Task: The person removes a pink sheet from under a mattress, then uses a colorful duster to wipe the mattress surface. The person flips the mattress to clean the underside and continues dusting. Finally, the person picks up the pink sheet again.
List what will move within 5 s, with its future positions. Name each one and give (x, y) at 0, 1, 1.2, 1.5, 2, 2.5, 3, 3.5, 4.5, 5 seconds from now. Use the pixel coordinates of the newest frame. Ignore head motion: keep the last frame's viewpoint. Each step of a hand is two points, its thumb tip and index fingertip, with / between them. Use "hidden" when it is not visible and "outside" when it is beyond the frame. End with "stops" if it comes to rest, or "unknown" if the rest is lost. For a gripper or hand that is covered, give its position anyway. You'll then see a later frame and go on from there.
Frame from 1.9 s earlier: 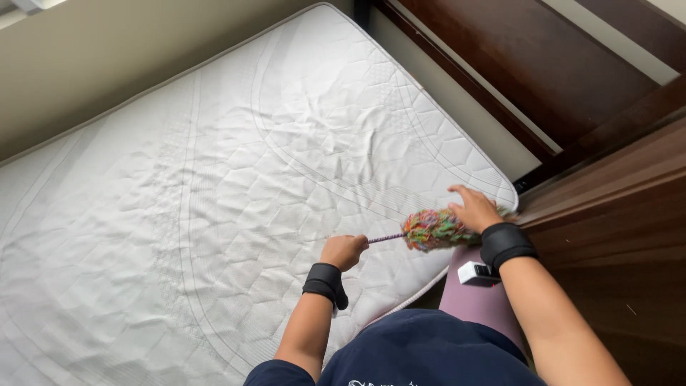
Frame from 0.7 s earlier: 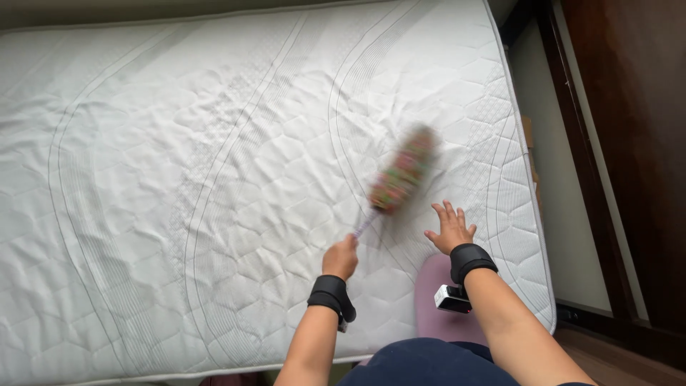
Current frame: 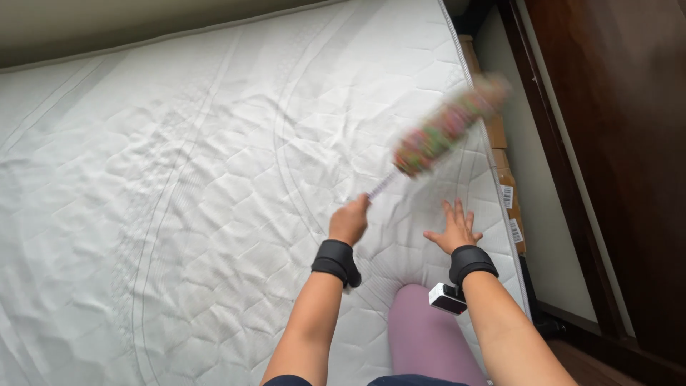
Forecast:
multicolored duster with purple handle: (437, 135) (412, 94) (486, 112) (377, 85) (376, 53) (427, 31) (365, 25) (497, 153) (370, 244) (427, 375)
left hand: (366, 205)/(366, 202) (371, 167)/(366, 159) (405, 172)/(406, 162) (376, 159)/(367, 152) (362, 142)/(357, 133) (406, 102)/(401, 90) (365, 98)/(359, 95) (402, 181)/(414, 174) (284, 310)/(292, 299) (318, 366)/(325, 357)
right hand: (425, 236)/(446, 202) (428, 239)/(445, 194) (430, 241)/(444, 195) (430, 239)/(442, 194) (433, 238)/(445, 192) (432, 239)/(444, 192) (431, 240)/(443, 192) (432, 244)/(443, 201) (436, 309)/(441, 294) (444, 372)/(447, 357)

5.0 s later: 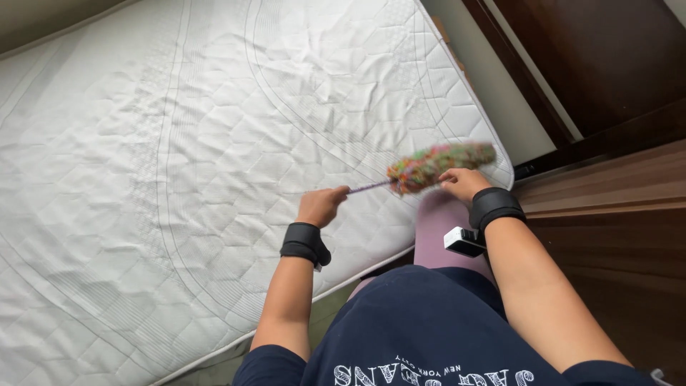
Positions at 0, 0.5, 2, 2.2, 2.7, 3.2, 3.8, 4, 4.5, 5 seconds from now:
multicolored duster with purple handle: (429, 169) (412, 233) outside outside outside outside outside outside outside outside
left hand: (344, 197)/(347, 192) (333, 257)/(335, 249) outside outside outside outside outside outside outside outside
right hand: (443, 186)/(443, 178) (443, 214)/(441, 209) (325, 371)/(319, 361) (307, 383)/(301, 374) outside/(255, 383) outside outside outside outside outside

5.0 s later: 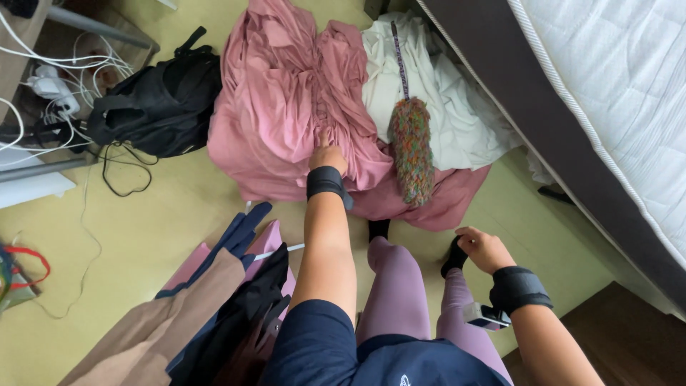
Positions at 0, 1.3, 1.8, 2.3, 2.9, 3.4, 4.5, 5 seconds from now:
pink fitted sheet: (305, 102) (411, 223) (427, 241) (473, 268) (469, 301) (443, 267) (499, 196) (544, 246)
left hand: (343, 159)/(338, 152) (478, 334)/(508, 320) (411, 297)/(406, 287) (522, 368)/(514, 357) outside outside (517, 318)/(521, 303) unknown
right hand: (461, 242)/(458, 232) outside outside outside outside outside unknown

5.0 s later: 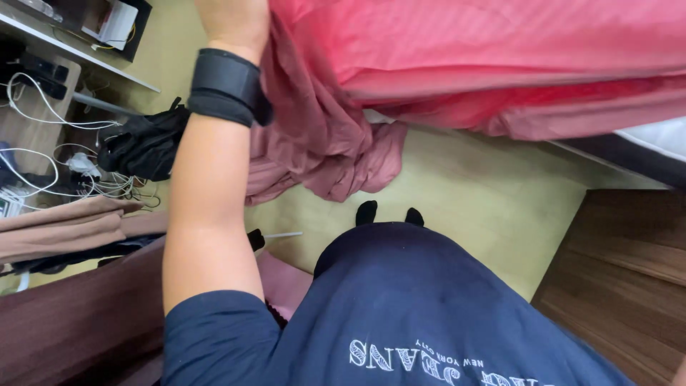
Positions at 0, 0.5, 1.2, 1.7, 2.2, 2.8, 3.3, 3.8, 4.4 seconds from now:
pink fitted sheet: (397, 99) (439, 112) (400, 113) (355, 124) (353, 141) (430, 152) (533, 189) (572, 227) (471, 142)

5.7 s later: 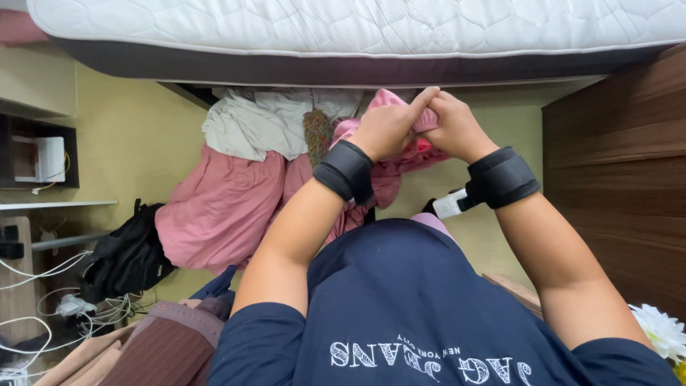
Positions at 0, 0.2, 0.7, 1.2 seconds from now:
pink fitted sheet: (388, 169) (385, 163) (379, 128) (416, 141)
left hand: (414, 133)/(428, 93) (397, 107)/(406, 96) (264, 56)/(260, 45) (444, 111)/(442, 36)
right hand: (425, 124)/(427, 111) (460, 118)/(461, 107) (655, 79)/(637, 79) (510, 73)/(503, 57)

